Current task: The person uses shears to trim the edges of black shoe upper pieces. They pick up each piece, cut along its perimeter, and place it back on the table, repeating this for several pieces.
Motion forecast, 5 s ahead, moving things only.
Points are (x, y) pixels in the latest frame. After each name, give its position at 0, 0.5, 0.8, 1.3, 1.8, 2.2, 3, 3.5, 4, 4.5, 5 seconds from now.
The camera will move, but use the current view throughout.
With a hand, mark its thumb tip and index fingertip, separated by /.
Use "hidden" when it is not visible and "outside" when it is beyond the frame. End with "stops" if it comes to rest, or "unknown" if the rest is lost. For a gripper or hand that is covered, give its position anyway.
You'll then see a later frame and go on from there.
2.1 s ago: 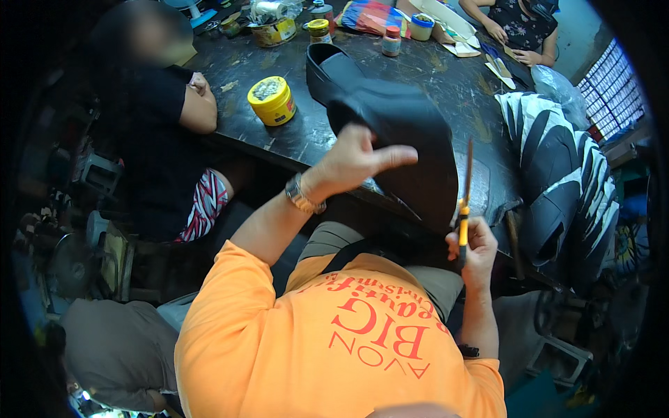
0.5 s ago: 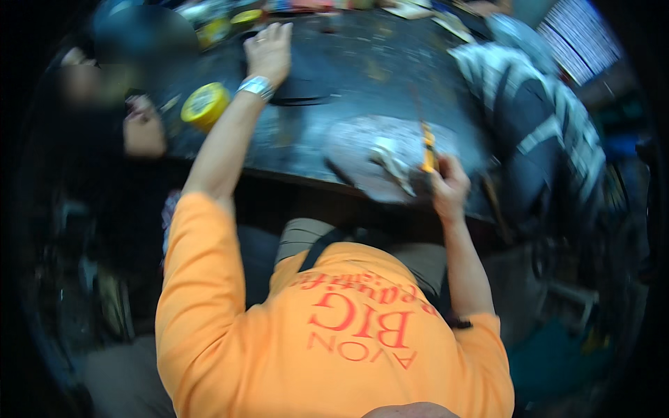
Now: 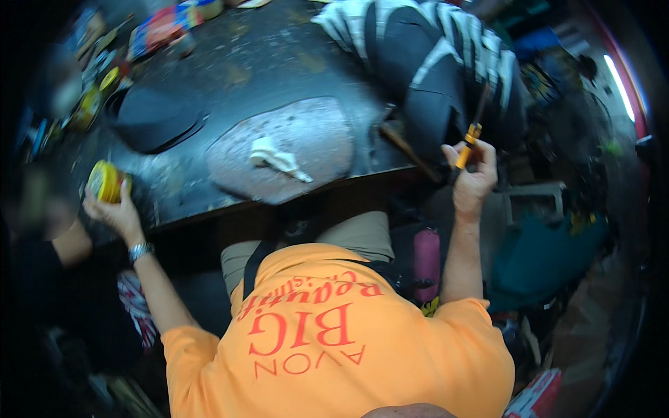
yellow and black shears: (474, 131) (496, 132) (574, 167) (279, 231) (318, 157) (320, 153) (321, 121) (328, 123) (300, 205) (304, 200) (311, 201)
black shoe upper with white lining: (431, 120) (445, 112) (466, 95) (267, 163) (266, 181) (264, 180) (268, 180) (266, 182) (222, 178) (228, 182) (232, 179)
yellow plastic tub: (106, 183) (103, 163) stops
white fabric scraps: (275, 158) (275, 158) (323, 183) hidden hidden hidden hidden hidden hidden hidden hidden
left hand: (121, 178)/(86, 182) (166, 161)/(160, 145) (315, 211)/(321, 176) (235, 149)/(237, 143) (240, 143)/(239, 139) (248, 143)/(247, 125) (254, 173)/(258, 143) (253, 169)/(250, 132) (170, 152)/(169, 128) (180, 158)/(177, 133) (183, 153)/(180, 127)
right hand: (445, 148)/(465, 144) (472, 136)/(492, 130) (507, 152)/(554, 143) (301, 239)/(293, 218) (347, 175)/(353, 167) (343, 178)/(355, 170) (305, 157)/(318, 136) (316, 156)/(329, 148) (323, 232)/(298, 226) (314, 240)/(298, 208) (319, 239)/(310, 218)

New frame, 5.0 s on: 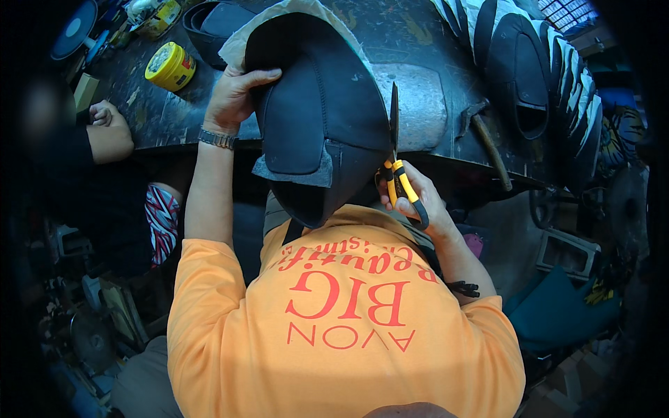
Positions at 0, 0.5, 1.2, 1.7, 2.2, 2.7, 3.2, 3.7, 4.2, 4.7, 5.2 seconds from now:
yellow and black shears: (394, 162) (394, 157) (398, 160) (397, 159) (400, 163) (400, 165) (401, 159) (403, 168) (405, 178) (406, 187) (412, 187)
black shoe upper with white lining: (314, 115) (316, 118) (321, 120) (321, 125) (330, 132) (331, 136) (325, 152) (313, 157) (311, 173) stops
left hand: (269, 73)/(273, 47) (281, 77)/(286, 47) (293, 78)/(299, 45) (301, 83)/(306, 53) (315, 90)/(324, 63) (317, 94)/(324, 62) (321, 115)/(336, 92) (320, 135)/(342, 118) (323, 150)/(355, 133) (327, 159)/(351, 148) (330, 159)/(355, 151)
right hand: (391, 202)/(385, 179) (399, 198)/(382, 169) (393, 199)/(394, 181) (395, 197)/(396, 186) (401, 200)/(391, 186) (398, 202)/(394, 193) (420, 197)/(393, 183) (424, 204)/(399, 189) (425, 213)/(412, 198) (426, 216)/(416, 207) (424, 220)/(424, 209)

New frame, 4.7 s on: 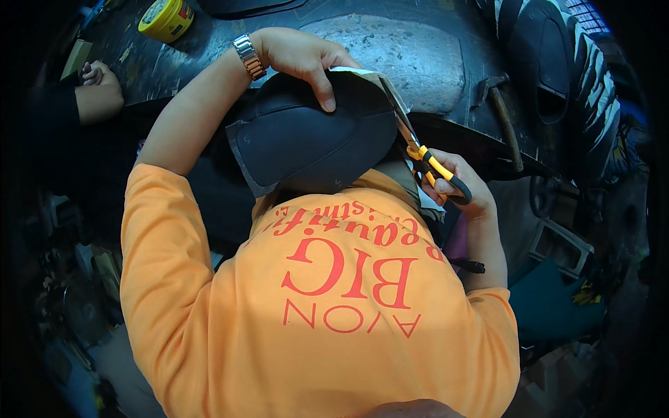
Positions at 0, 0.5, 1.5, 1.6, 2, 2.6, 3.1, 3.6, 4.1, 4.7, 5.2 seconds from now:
yellow and black shears: (416, 149) (421, 151) (424, 137) (421, 138) (412, 133) (410, 124) (410, 122) (409, 123) (402, 124) (394, 114) (386, 110)
black shoe upper with white lining: (311, 134) (311, 128) (332, 46) (329, 44) (326, 28) (325, 39) (325, 48) (323, 54) (319, 59) (315, 65) (310, 68)
left hand: (331, 111)/(359, 103) (335, 111)/(362, 105) (357, 93)/(402, 69) (348, 88)/(399, 69) (343, 73)/(384, 63) (366, 89)/(394, 67) (364, 104)/(397, 79) (365, 121)/(396, 94) (347, 129)/(385, 104) (330, 141)/(370, 121) (316, 147)/(356, 129)
right hand: (436, 183)/(423, 173) (433, 188)/(432, 176) (444, 155)/(421, 166) (441, 159)/(417, 169) (434, 152)/(409, 166) (433, 139)/(401, 156) (429, 137)/(404, 153) (437, 142)/(404, 155) (425, 140)/(405, 155) (412, 131)/(392, 146) (408, 123)/(385, 138)

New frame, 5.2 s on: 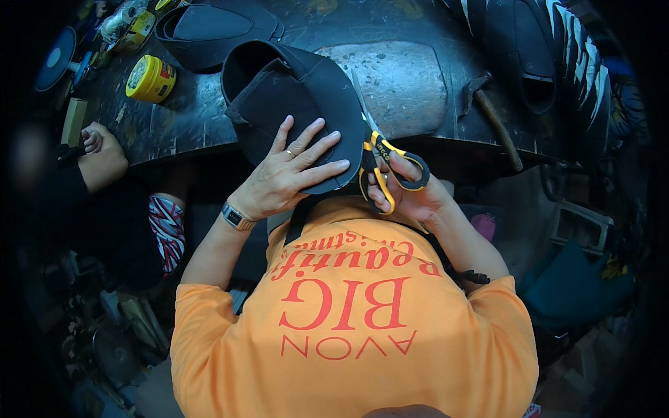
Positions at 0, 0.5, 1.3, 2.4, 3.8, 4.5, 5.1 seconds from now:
yellow and black shears: (372, 141) (370, 158) (372, 146) (390, 164) (395, 150) (392, 158) (388, 158)
black shoe upper with white lining: (293, 113) (279, 101) (298, 112) (290, 93) (300, 95) (301, 98) (299, 102)
left hand: (314, 187)/(346, 165) (300, 170)/(314, 141) (323, 223)/(338, 179) (287, 105)/(273, 65) (298, 114)/(286, 74) (297, 118)/(287, 80) (298, 121)/(289, 87)
right hand: (395, 151)/(377, 168) (395, 167)/(373, 185) (393, 163)/(366, 182) (400, 205)/(382, 185) (398, 197)/(382, 166) (388, 200)/(389, 181) (389, 198)/(386, 187)

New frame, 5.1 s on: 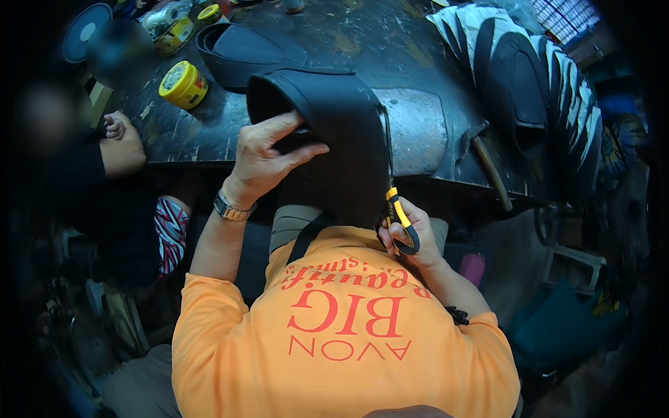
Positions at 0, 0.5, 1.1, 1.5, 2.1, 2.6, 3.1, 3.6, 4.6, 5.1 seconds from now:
yellow and black shears: (391, 192) (434, 124) (419, 109) (421, 111) (437, 125) (500, 129) (534, 148) (460, 98) (435, 97) (435, 97)
black shoe upper with white lining: (327, 134) (176, 86) (236, 46) (243, 50) (262, 52) (238, 49) stops
black shoe upper with white lining: (516, 92) (516, 92) (516, 92) (516, 92) (516, 92) (518, 86) (500, 117) (380, 152) (376, 171) (365, 157)
left hand: (319, 150)/(315, 119) (250, 50)/(235, 33) (238, 26)/(234, 9) (241, 27)/(236, 13) (283, 67)/(278, 43) (293, 88)/(293, 63) (357, 111)/(377, 118) (342, 127)/(352, 120) (335, 147)/(354, 147) (316, 122)/(343, 131)
right hand: (389, 227)/(386, 218) (416, 151)/(421, 146) (402, 138)/(413, 132) (404, 139)/(415, 131) (413, 152)/(428, 140) (508, 156)/(519, 141) (509, 162)/(528, 149) (440, 136)/(454, 130) (431, 168)/(422, 156) (419, 165)/(415, 145)

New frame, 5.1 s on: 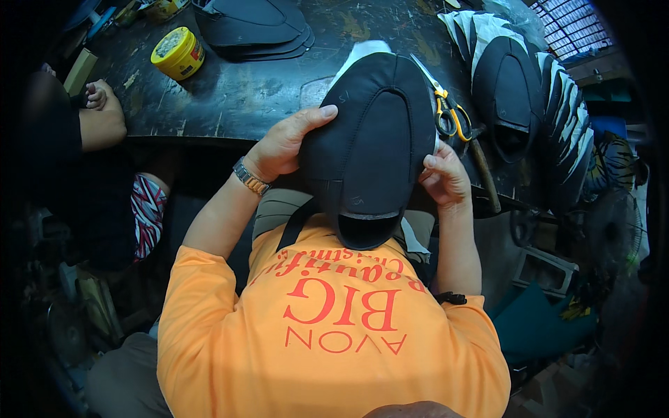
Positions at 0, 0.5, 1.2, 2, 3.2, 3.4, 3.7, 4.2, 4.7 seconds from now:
yellow and black shears: (441, 95) (441, 95) (441, 95) (441, 94) (402, 174) (403, 174) (404, 175) (406, 181) (404, 181)
black shoe upper with white lining: (368, 146) (371, 141) (356, 144) (325, 113) (325, 125) (327, 127) stops
left hand: (325, 105)/(349, 117) (347, 123)/(352, 114) (341, 118)/(349, 102) (280, 80)/(281, 58) (285, 81)/(288, 61) (286, 83)/(290, 63) (287, 82)/(291, 62) (287, 76)/(291, 56) (292, 78)/(296, 58)
right hand: (420, 160)/(417, 140) (420, 132)/(417, 100) (390, 102)/(393, 68) (465, 129)/(472, 117) (393, 213)/(395, 191) (394, 213)/(396, 191) (395, 212)/(396, 195) (400, 216)/(401, 205) (397, 214)/(398, 205)

